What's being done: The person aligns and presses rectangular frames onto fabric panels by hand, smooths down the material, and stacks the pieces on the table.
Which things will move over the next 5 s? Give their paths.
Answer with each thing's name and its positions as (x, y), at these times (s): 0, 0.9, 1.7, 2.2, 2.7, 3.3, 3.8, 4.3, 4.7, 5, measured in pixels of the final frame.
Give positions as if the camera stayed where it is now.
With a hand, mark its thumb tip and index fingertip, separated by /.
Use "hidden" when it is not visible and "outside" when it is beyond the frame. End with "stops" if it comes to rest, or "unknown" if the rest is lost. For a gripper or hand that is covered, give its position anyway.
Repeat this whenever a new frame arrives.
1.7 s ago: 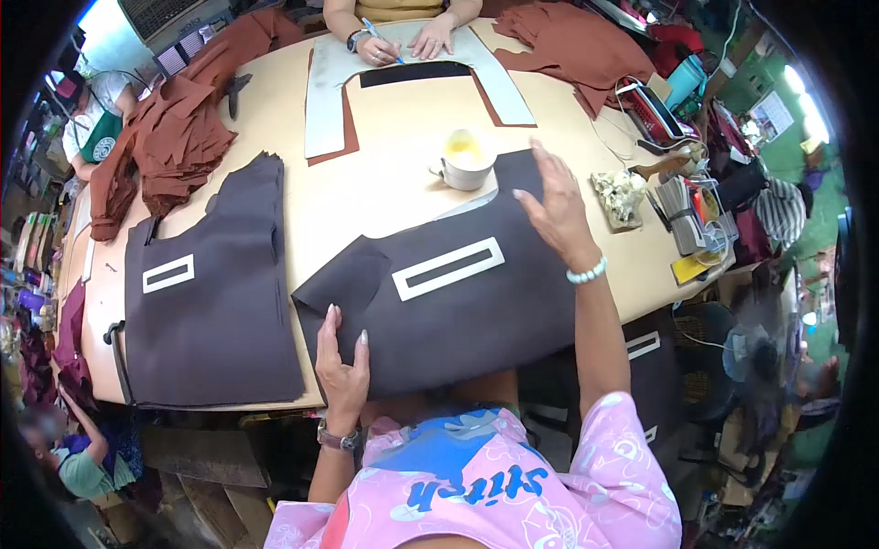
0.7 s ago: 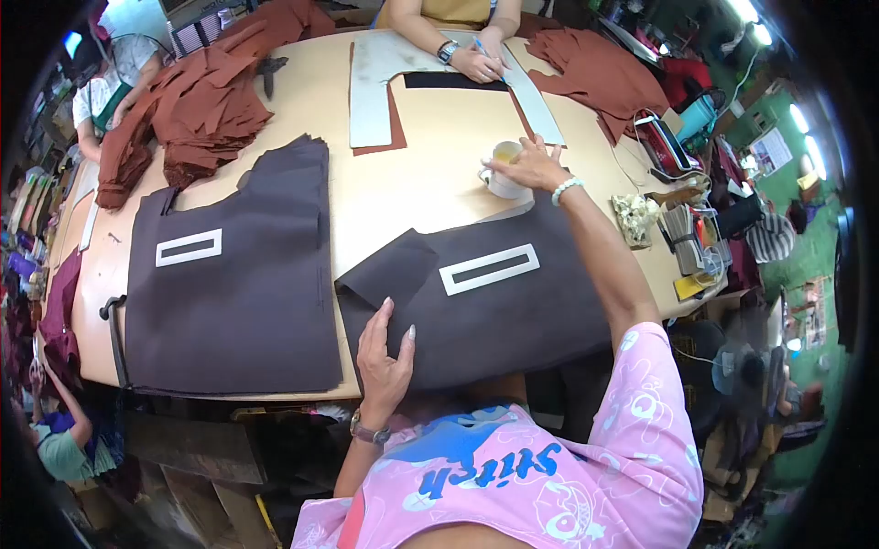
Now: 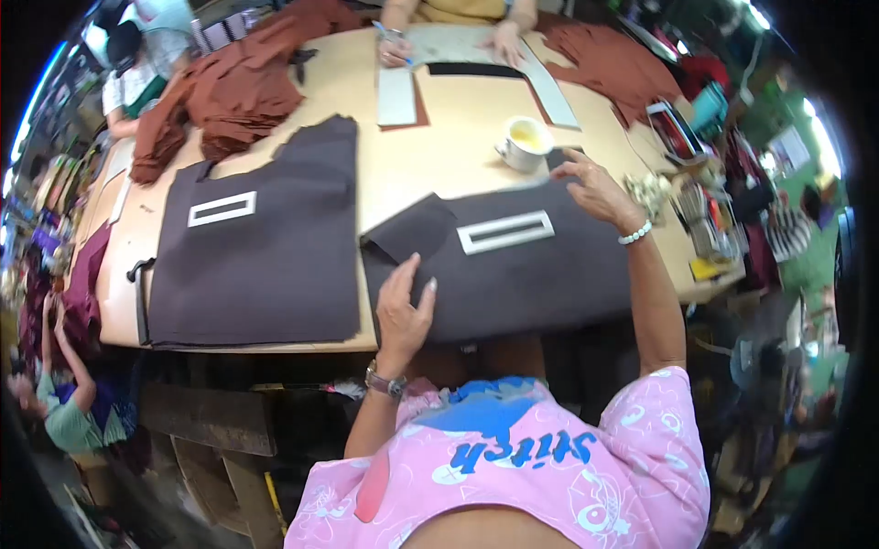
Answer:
dark fabric panel with white rectangular frame: (508, 264) (508, 264) (508, 264) (508, 264) (508, 264) (508, 264) (512, 266) (616, 275) (644, 445) (658, 472)
left hand: (431, 284)/(416, 257) (434, 286)/(423, 260) (437, 289)/(426, 262) (437, 289)/(427, 262) (436, 290)/(424, 263) (415, 274)/(397, 235) (387, 208)/(386, 214) (469, 210)/(478, 192) (654, 384)/(647, 392) (656, 422)/(656, 427)
right hand: (576, 189)/(557, 176) (554, 242)/(552, 219) (557, 243)/(546, 211) (530, 251)/(512, 221) (487, 259)/(465, 230) (573, 219)/(568, 187) (592, 201)/(612, 182) (684, 271)/(709, 258) (684, 475)/(701, 468) (709, 463)/(725, 457)

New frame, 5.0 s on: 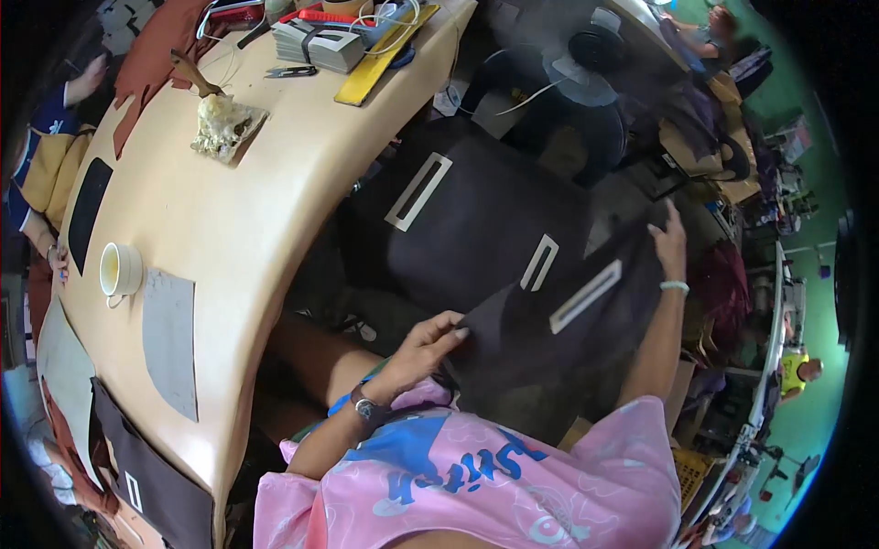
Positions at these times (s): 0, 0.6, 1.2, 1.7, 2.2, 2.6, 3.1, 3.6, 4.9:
dark fabric panel with white rectangular frame: (577, 318) (493, 258) (482, 251) (481, 250) (488, 237) stops
dark fabric panel with white rectangular frame: (162, 491) (162, 491) (162, 491) (162, 491) (162, 491) (162, 491) (153, 494) (150, 501) (190, 405)
left hand: (465, 330)/(475, 331) (383, 297)/(386, 295) (376, 297)/(377, 295) (376, 296)/(375, 297) (316, 302)/(320, 286) (138, 438)/(131, 434) (149, 460)/(150, 463) (147, 464)/(148, 463) (150, 391)/(132, 385)
right hand: (652, 227)/(668, 200) (523, 136)/(537, 107) (506, 130)/(506, 97) (503, 132)/(514, 103) (288, 200)/(280, 154) (206, 320)/(178, 288) (212, 317)/(189, 292) (171, 400)/(158, 370) (180, 271)/(164, 219)

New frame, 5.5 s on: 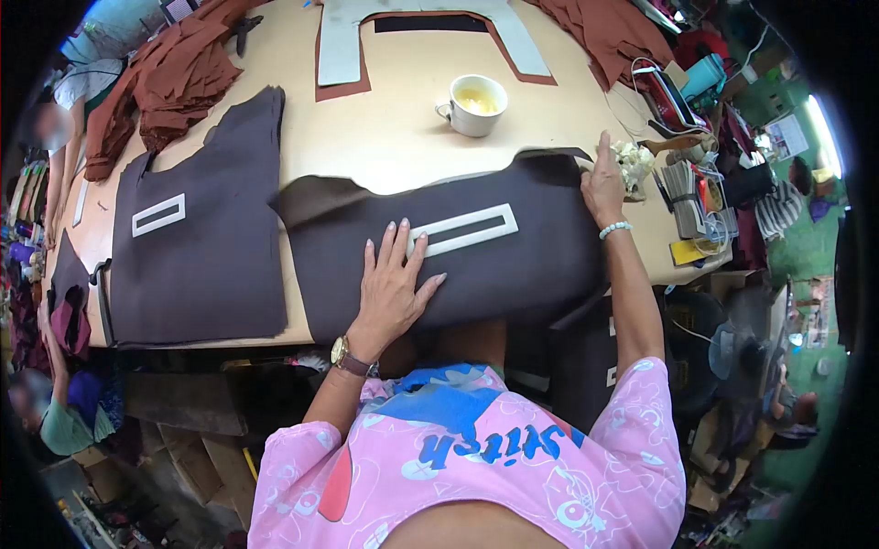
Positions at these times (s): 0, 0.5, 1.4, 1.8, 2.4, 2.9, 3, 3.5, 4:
right hand: (585, 164)/(607, 130) (460, 124)/(483, 99) outside (535, 146)/(520, 120) (541, 235)/(570, 191) (571, 174)/(588, 135) (536, 223)/(521, 189) (520, 243)/(509, 209) (520, 252)/(519, 218)

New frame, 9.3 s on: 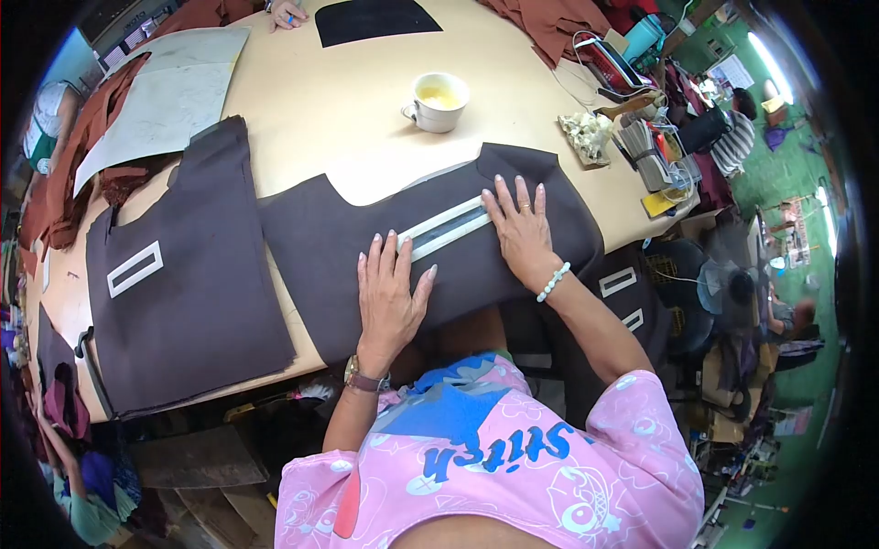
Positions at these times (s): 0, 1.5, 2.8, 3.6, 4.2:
left hand: (427, 273)/(404, 240) (429, 272)/(408, 240) (424, 274)/(397, 233) (388, 273)/(344, 230) (392, 270)/(355, 231)
right hand: (503, 220)/(492, 187) (458, 246)/(446, 211) (449, 251)/(438, 218) (438, 267)/(403, 248) (484, 242)/(463, 210)

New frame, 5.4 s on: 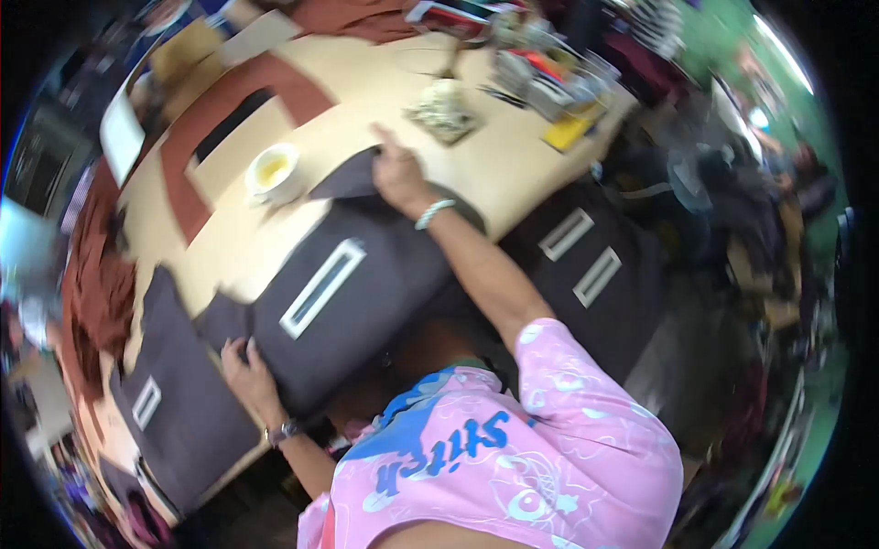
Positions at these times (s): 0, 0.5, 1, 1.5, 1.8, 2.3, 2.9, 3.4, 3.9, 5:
dark fabric panel with white rectangular frame: (343, 305) (344, 303) (504, 283) (661, 403) (646, 357) (630, 333) (643, 319) (643, 319) (643, 319) hidden
left hand: (250, 344)/(238, 342) (213, 349)/(206, 351) (240, 303)/(232, 273) (584, 395)/(615, 363) (584, 394)/(592, 353) (569, 374)/(566, 334) (563, 362)/(558, 332) (262, 366)/(247, 354) (204, 365)/(191, 365) (246, 379)/(219, 353)
right hand: (381, 159)/(375, 125) (382, 150)/(391, 102) (622, 190)/(653, 167) (746, 360)/(766, 347) (704, 280)/(719, 257) (650, 243)/(663, 223) (568, 210)/(592, 178) (366, 245)/(368, 197) (387, 248)/(367, 202) (220, 323)/(199, 311)

